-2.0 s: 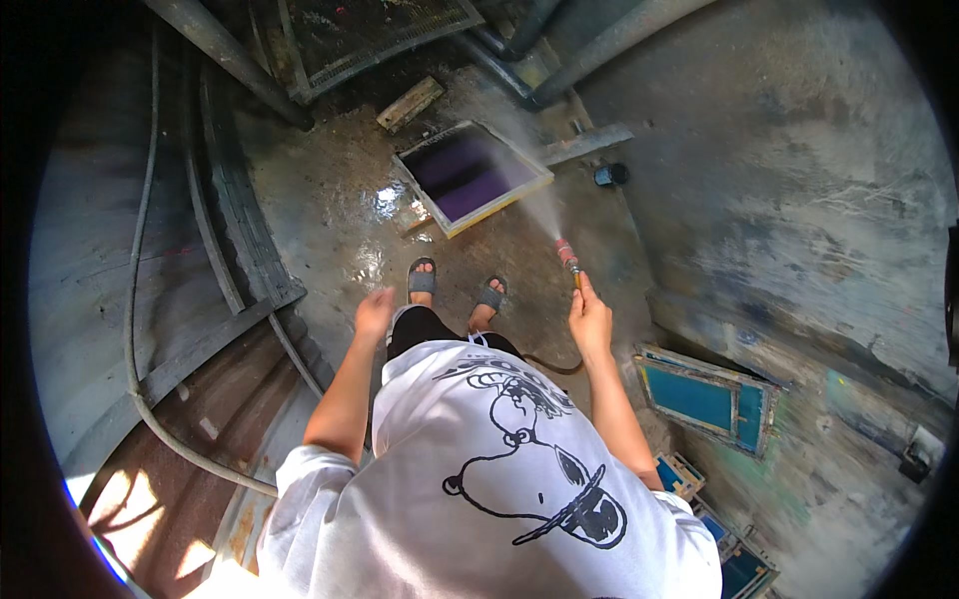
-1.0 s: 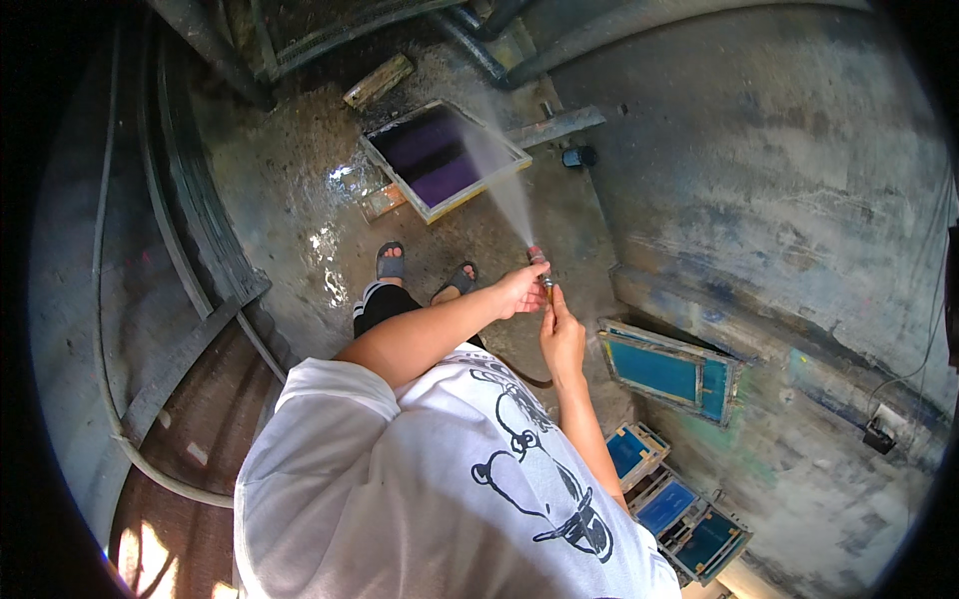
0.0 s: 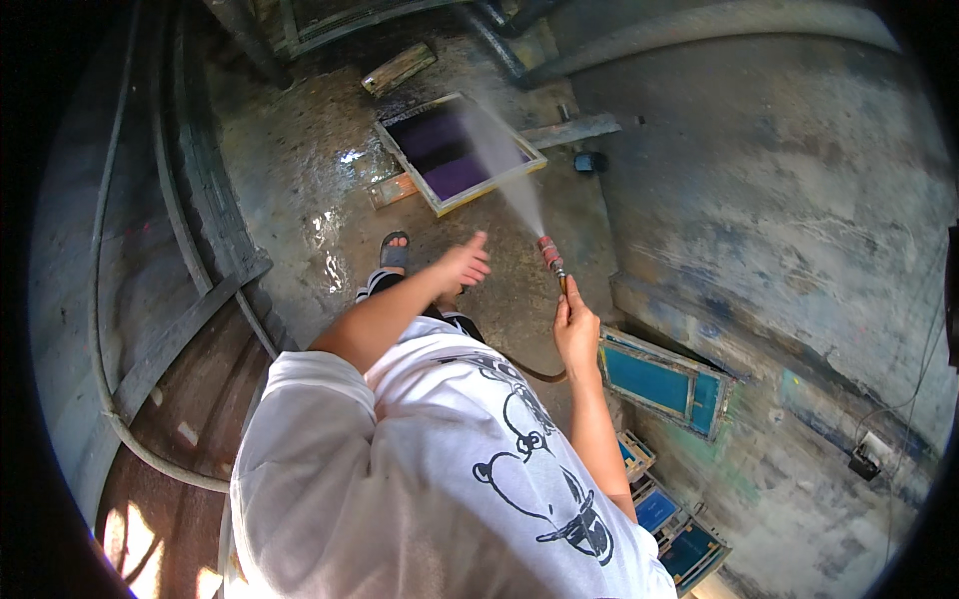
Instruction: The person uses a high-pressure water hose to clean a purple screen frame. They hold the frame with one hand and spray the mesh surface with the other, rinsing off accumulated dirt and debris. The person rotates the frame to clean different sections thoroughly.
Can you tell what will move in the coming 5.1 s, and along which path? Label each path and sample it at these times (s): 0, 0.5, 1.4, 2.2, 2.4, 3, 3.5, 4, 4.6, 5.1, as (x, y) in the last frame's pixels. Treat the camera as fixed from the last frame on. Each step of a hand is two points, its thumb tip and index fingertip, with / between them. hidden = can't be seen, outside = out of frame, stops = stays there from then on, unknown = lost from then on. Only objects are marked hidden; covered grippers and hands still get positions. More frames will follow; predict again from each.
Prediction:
purple screen printing frame: (458, 151) (458, 151) (458, 151) (458, 151) (458, 151) (458, 151) (456, 143) (443, 157) (442, 170) (442, 172)
yellow hose with red spray nozzle: (551, 256) (531, 250) (526, 203) (523, 174) (530, 187) (574, 206) (563, 204) (522, 187) (500, 176) (498, 178)
left hand: (482, 232)/(486, 260) (324, 266)/(325, 279) (350, 271)/(352, 287) (355, 282)/(358, 294) (381, 272)/(376, 282) (460, 224)/(445, 227) (410, 192)/(383, 188) (390, 201)/(377, 208) (382, 178)/(372, 182) (384, 174)/(368, 179)
right hand: (565, 299)/(572, 279) (562, 288)/(560, 264) (570, 223)/(560, 205) (563, 191)/(554, 175) (571, 202)/(561, 186) (600, 226)/(593, 212) (591, 234)/(585, 217) (551, 213)/(544, 199) (525, 199)/(517, 182) (525, 204)/(517, 185)

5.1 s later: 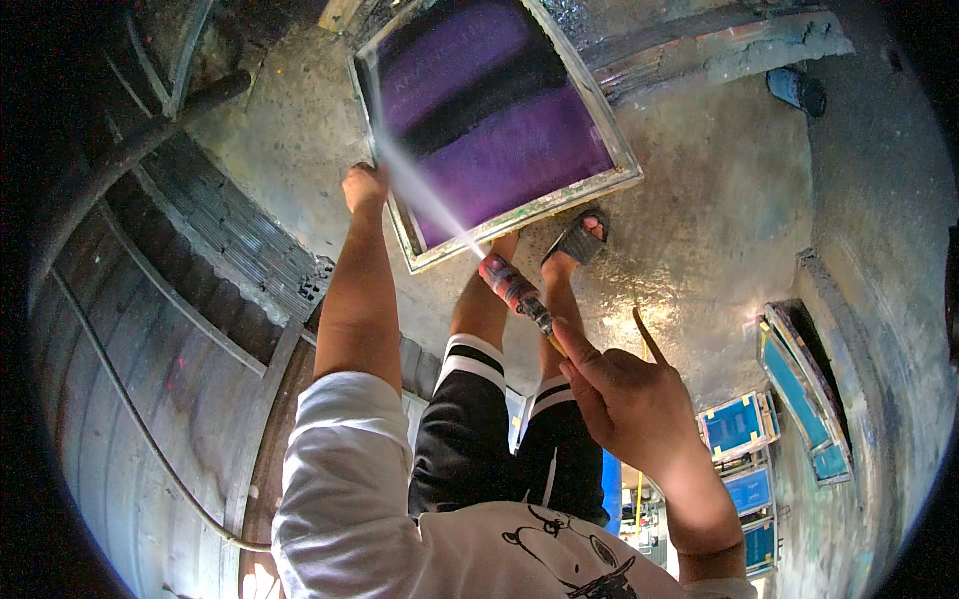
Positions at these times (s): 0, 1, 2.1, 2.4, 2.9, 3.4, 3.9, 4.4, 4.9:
purple screen printing frame: (487, 121) (483, 122) (481, 117) (479, 120) (480, 117) (482, 112) (482, 115) (484, 111) (445, 171)
yellow hose with red spray nozzle: (514, 288) (525, 310) (525, 343) (526, 339) (526, 339) (494, 246) (479, 191) (482, 273) (553, 451)
left hand: (385, 164)/(369, 173) (384, 167)/(373, 177) (378, 170)/(375, 178) (369, 170)/(371, 175) (363, 162)/(364, 172) (395, 194)/(380, 208) (400, 196)/(382, 218) (405, 207)/(409, 219) (395, 286)/(402, 299)
right hand: (578, 378)/(563, 321) (577, 400)/(568, 352) (582, 430)/(571, 383) (584, 426)/(573, 378) (583, 420)/(573, 371) (542, 313)/(534, 267) (525, 239)/(517, 202) (532, 344)/(526, 289) (600, 508)/(608, 461)

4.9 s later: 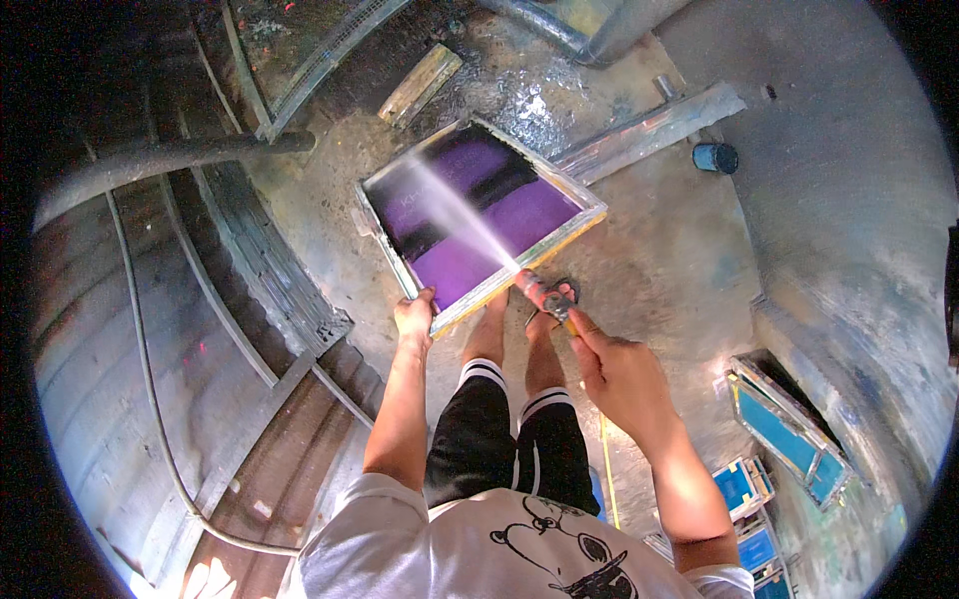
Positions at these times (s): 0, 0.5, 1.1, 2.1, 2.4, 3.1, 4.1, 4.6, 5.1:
purple screen printing frame: (474, 214) (454, 225) (448, 210) (474, 222) (485, 225) (477, 204) (478, 198) (474, 198) (447, 199)
yellow hose with red spray nozzle: (544, 295) (599, 307) (582, 269) (576, 258) (566, 263) (594, 238) (566, 188) stops
left hand: (429, 288)/(432, 299) (437, 293)/(439, 302) (424, 274)/(418, 282) (435, 283)/(434, 295) (461, 295)/(460, 306) (480, 246)/(477, 242) (493, 240)/(485, 244) (494, 239)/(490, 242) (439, 232)/(439, 228)
right hand: (579, 346)/(577, 308) (625, 355)/(629, 328) (602, 313)/(605, 289) (593, 305)/(603, 284) (585, 311)/(595, 286) (613, 285)/(623, 264) (583, 207)/(592, 196) stops

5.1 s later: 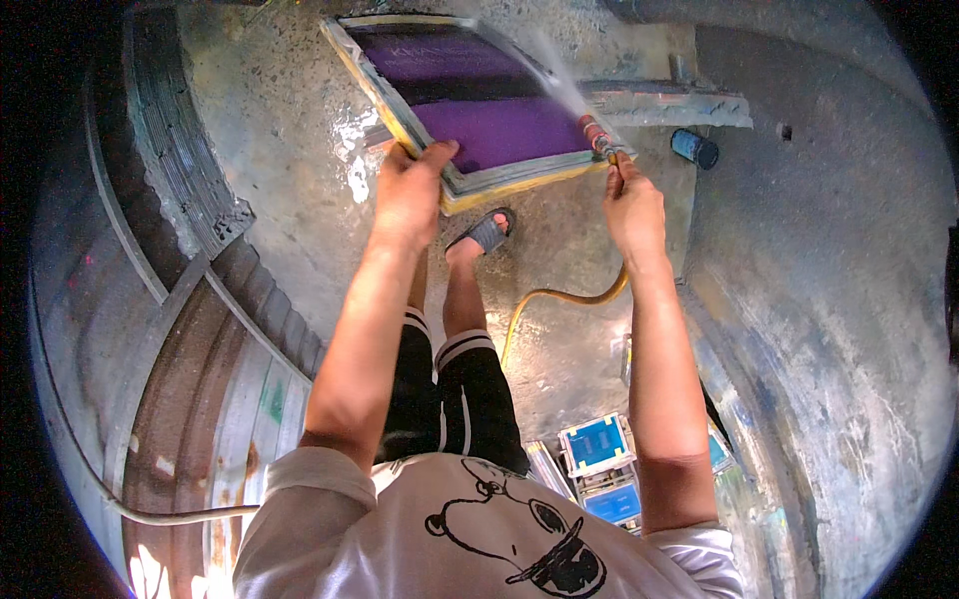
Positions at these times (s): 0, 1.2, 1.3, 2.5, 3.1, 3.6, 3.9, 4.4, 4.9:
purple screen printing frame: (474, 100) (463, 81) (463, 81) (468, 85) (463, 95) (443, 100) (433, 91) stops
yellow hose with red spray nozzle: (598, 138) (574, 109) (575, 109) (511, 102) (493, 11) hidden hidden outside outside
left hand: (451, 138)/(445, 132) (443, 100)/(434, 96) (444, 100)/(434, 95) (448, 126)/(430, 110) (445, 156)/(420, 133) (455, 163)/(428, 151) stops
right hand: (617, 170)/(622, 152) (593, 135)/(595, 122) (594, 135)/(596, 122) (569, 153)/(559, 119) (617, 22)/(590, 21) unknown

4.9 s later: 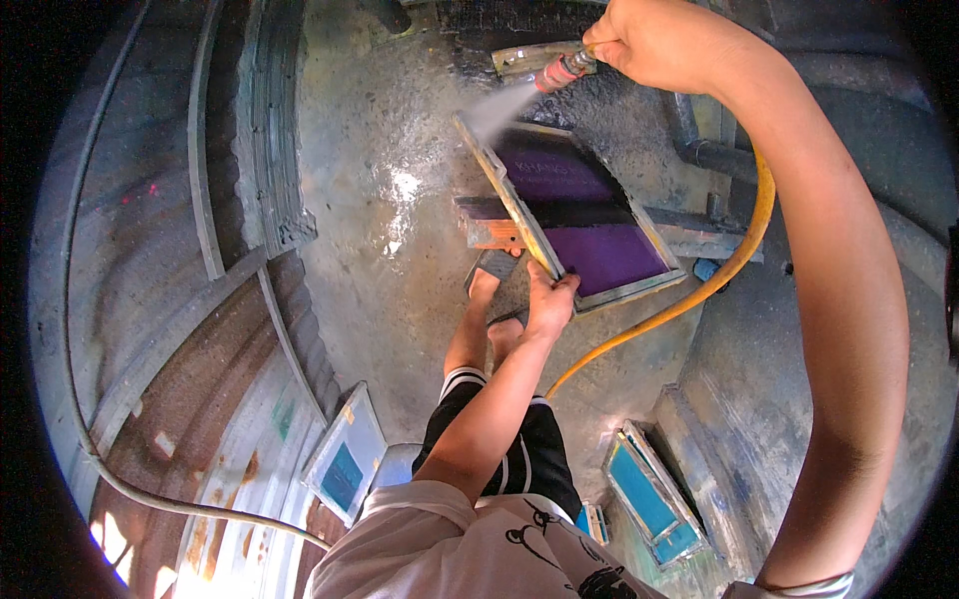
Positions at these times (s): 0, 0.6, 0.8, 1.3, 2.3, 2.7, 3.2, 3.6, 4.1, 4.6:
yellow hose with red spray nozzle: (565, 69) (570, 68) (570, 70) (564, 78) (657, 257) (693, 337) (667, 374) (640, 388) (547, 372) (538, 363)
left hand: (574, 276)/(549, 255) (573, 276)/(547, 254) (572, 276)/(547, 257) (573, 276)/(548, 258) (589, 309)/(562, 300) (589, 291)/(563, 291) (657, 360)/(658, 363) (639, 371)/(639, 367) (548, 344)/(556, 341) (495, 250)/(498, 271)
right hand: (616, 49)/(628, 62) (617, 48)/(627, 61) (624, 52)/(634, 64) (616, 63)/(621, 76) (701, 312)/(699, 286) (705, 406)/(715, 380) (658, 432)/(671, 416) (627, 449)/(647, 426) (536, 441)/(556, 412) (520, 442)/(542, 413)

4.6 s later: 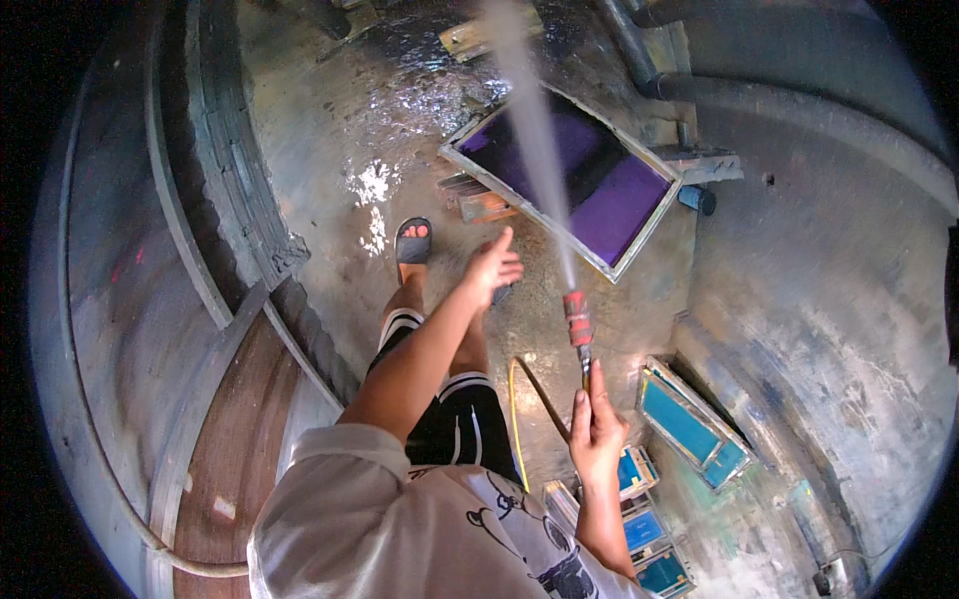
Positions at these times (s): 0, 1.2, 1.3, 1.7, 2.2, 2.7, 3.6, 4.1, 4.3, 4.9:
purple screen printing frame: (566, 174) (548, 171) (552, 168) (554, 169) (550, 175) stops
yellow hose with red spray nozzle: (578, 322) (664, 386) (667, 386) (611, 363) (543, 325) (513, 306) (503, 281) (495, 265) (499, 261) (500, 270)
left hand: (504, 228)/(508, 247) (503, 193)/(486, 189) (525, 200)/(501, 191) (549, 198)/(515, 200) (542, 206)/(515, 213) (543, 206)/(513, 216) (544, 206)/(514, 215) (540, 204)/(517, 218) (543, 203)/(524, 218) (542, 205)/(515, 216)
right hand: (580, 398)/(593, 367) (675, 445)/(686, 419) (686, 450)/(692, 419) (659, 444)/(649, 403) (594, 395)/(577, 345) (562, 368)/(547, 321) (552, 340)/(536, 290) (547, 321)/(534, 277) stops

